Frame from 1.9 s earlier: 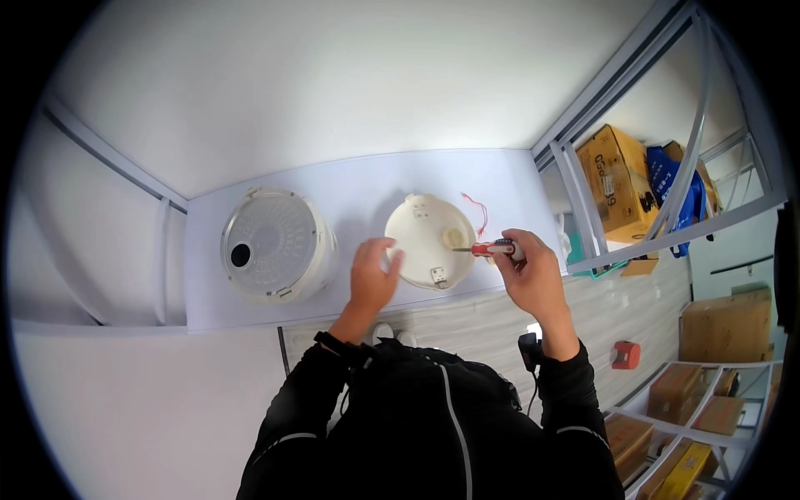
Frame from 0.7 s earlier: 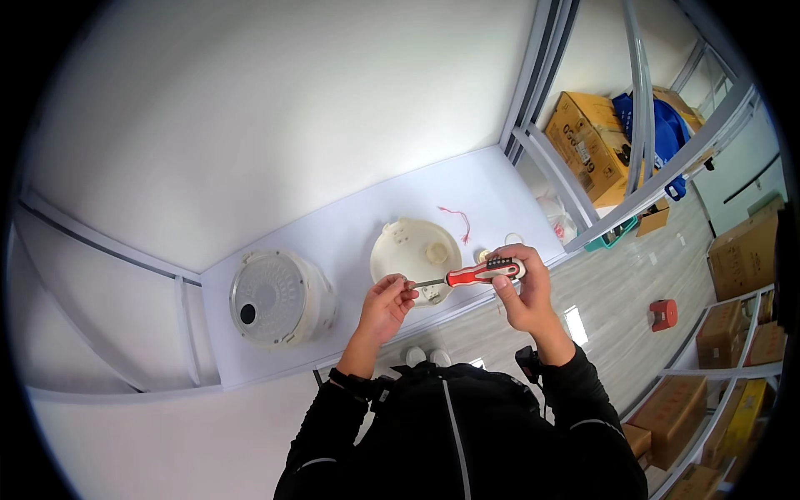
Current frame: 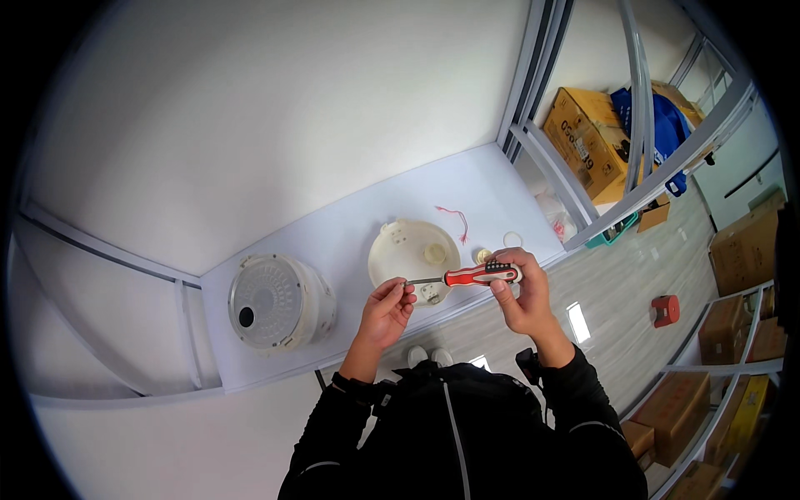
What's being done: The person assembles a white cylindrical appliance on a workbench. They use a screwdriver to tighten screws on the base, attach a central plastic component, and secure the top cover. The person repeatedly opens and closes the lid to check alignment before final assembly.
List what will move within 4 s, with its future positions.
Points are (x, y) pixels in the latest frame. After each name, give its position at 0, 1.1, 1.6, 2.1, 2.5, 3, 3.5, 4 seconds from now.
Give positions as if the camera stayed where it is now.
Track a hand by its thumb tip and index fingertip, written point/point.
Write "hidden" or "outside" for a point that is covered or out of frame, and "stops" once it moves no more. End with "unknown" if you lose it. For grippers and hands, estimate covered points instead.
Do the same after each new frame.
red-handled screwdriver: (468, 275) (479, 267) (461, 273) (449, 270) (445, 270) (435, 271) (433, 275) (431, 279)
left hand: (395, 288)/(399, 280) (429, 289)/(432, 286) (436, 319)/(435, 289) (432, 313)/(429, 286) stops
right hand: (493, 280)/(497, 259) (496, 259)/(503, 237) (468, 273)/(475, 252) (452, 270)/(459, 246) (440, 277)/(446, 252) (429, 273)/(443, 251) (447, 275)/(448, 255) (444, 279)/(447, 256)

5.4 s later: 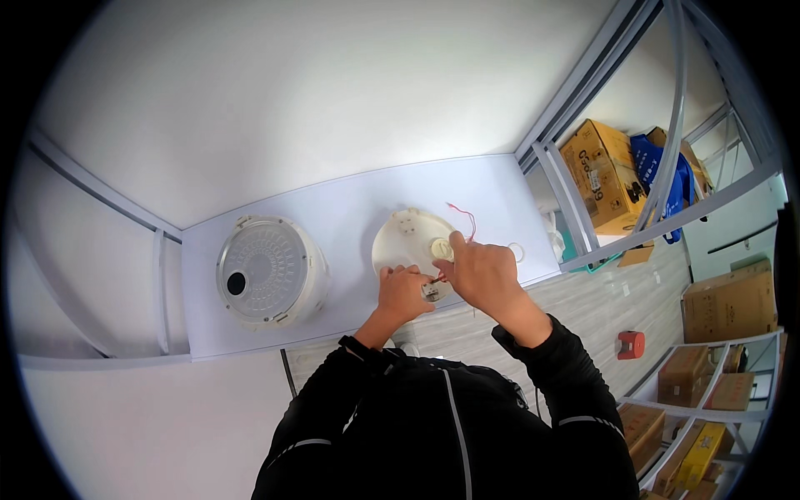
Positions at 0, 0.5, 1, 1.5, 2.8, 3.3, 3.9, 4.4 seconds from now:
right hand: (453, 276)/(463, 254) (450, 276)/(457, 253) (450, 278)/(461, 252) (454, 276)/(463, 246) (453, 272)/(458, 244) (441, 277)/(450, 245) (440, 274)/(444, 240) (444, 269)/(454, 251)

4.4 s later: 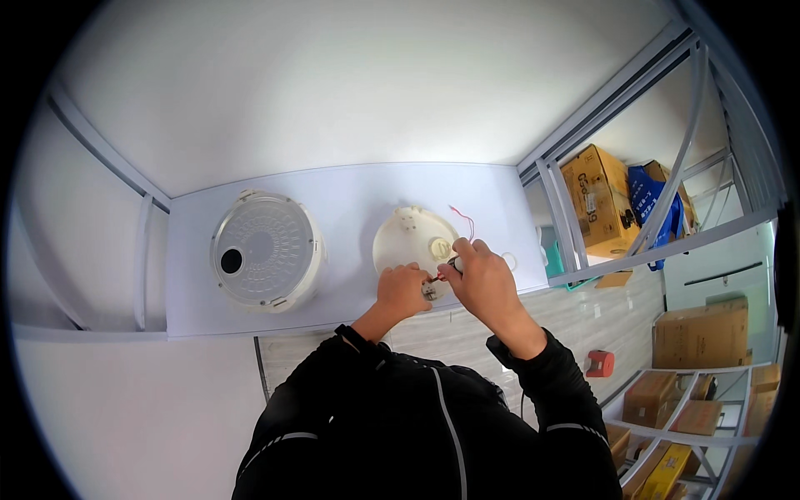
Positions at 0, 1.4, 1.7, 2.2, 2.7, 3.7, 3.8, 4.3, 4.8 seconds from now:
white round appliance lid: (418, 251) (417, 234) (412, 223) (403, 242) (399, 244) (443, 266) (440, 259) (353, 250) (252, 251)
red-handled screwdriver: (449, 267) (479, 252) (445, 246) (443, 252) hidden hidden hidden hidden (410, 245)
left hand: (427, 307)/(427, 283) (405, 290)/(409, 280) (387, 268)/(388, 253) (333, 257)/(348, 250) (342, 261)/(353, 254) (413, 292)/(398, 259) (404, 289)/(382, 249) (218, 273)/(204, 261) (190, 232)/(215, 210)
right hand: (447, 270)/(460, 253) (502, 262)/(505, 267) (466, 252)/(473, 256) (433, 251)/(443, 249) (467, 235)/(476, 229) (438, 281)/(443, 269) (430, 278)/(436, 259) (344, 287)/(346, 232) (250, 305)/(244, 272)

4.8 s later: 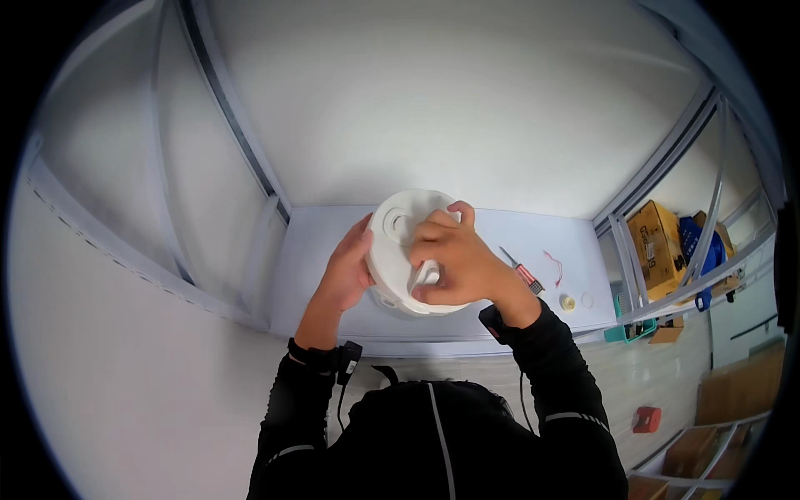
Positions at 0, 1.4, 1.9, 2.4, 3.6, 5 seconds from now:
left hand: (363, 226)/(377, 217) (388, 256)/(367, 240) (387, 262)/(364, 246) (387, 263)/(359, 240) (392, 250)/(361, 235) (399, 260)/(360, 238)
right hand: (419, 293)/(421, 264) (450, 248)/(468, 223) (444, 252)/(463, 228) (446, 251)/(462, 230) (438, 248)/(465, 227) (439, 251)/(464, 230)

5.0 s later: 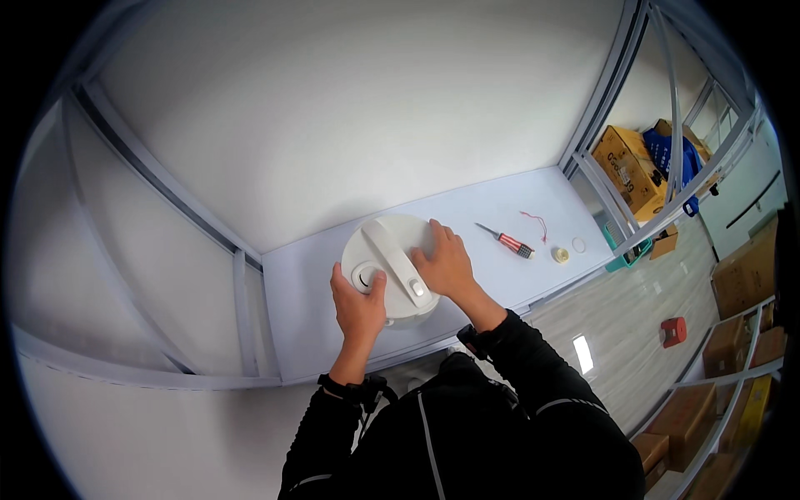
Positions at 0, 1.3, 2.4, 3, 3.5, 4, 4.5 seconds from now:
white round appliance lid: (391, 267) (393, 250) (486, 264) (514, 268) (514, 267) (538, 257) (536, 253)
cream plastic valve cap: (560, 255) (560, 255) (560, 255) (555, 256) (559, 238) (590, 235) (594, 233)
left hand: (380, 274)/(335, 265) (409, 319)/(338, 269) (443, 274)/(437, 245) (485, 286)/(479, 260) (490, 287)/(480, 263) (515, 274)/(504, 247) (512, 272)/(504, 246)
right hand: (417, 251)/(435, 221) (408, 224)/(417, 211) (503, 289)/(500, 255) (547, 269)/(553, 244) (552, 250)/(552, 233) (584, 250)/(578, 224) (582, 250)/(584, 224)

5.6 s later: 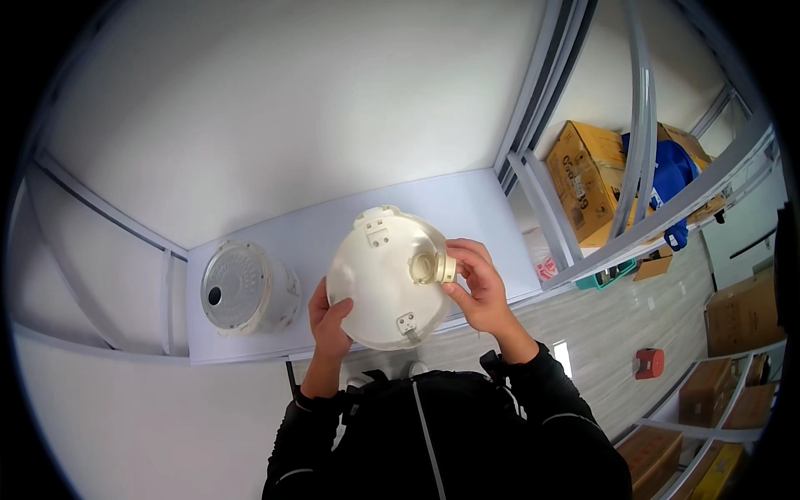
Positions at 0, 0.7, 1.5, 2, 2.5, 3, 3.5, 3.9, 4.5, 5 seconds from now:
white round appliance lid: (388, 279) (387, 276) (380, 283) (380, 286) (381, 293) (385, 296) (391, 296) (393, 294) (387, 290) (369, 290)
cream plastic valve cap: (444, 269) (459, 261) (442, 274) (436, 283) (422, 287) (419, 287) (424, 288) (426, 286) (422, 285) (403, 278)
left hand: (344, 303)/(347, 268) (337, 311)/(340, 268) (332, 315)/(334, 276) (329, 321)/(330, 282) (341, 326)/(341, 287) (351, 330)/(350, 290) (355, 328)/(355, 289) (355, 328)/(360, 288) (348, 318)/(352, 286) (324, 317)/(323, 282)
right hand: (444, 286)/(447, 250) (456, 283)/(469, 246) (444, 294)/(450, 270) (440, 300)/(444, 277) (432, 302)/(421, 284) (435, 299)/(424, 280) (438, 303)/(428, 280) (435, 301)/(433, 278) (424, 291)/(432, 266) (486, 270)/(495, 256)

